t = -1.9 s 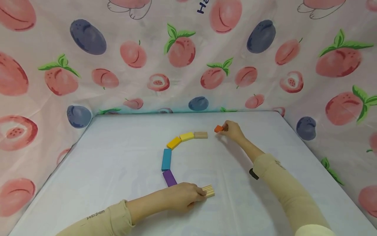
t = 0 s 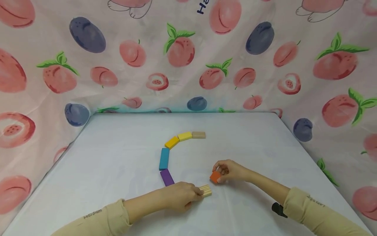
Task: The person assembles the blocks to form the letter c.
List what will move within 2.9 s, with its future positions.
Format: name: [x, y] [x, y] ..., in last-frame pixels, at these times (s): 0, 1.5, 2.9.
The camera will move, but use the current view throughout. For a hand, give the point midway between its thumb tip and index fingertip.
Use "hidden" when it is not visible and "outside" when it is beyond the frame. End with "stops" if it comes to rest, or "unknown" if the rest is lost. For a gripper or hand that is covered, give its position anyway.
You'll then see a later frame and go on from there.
small orange block: [215, 177] [214, 185] [214, 185]
right hand: [217, 177] [214, 188] [213, 188]

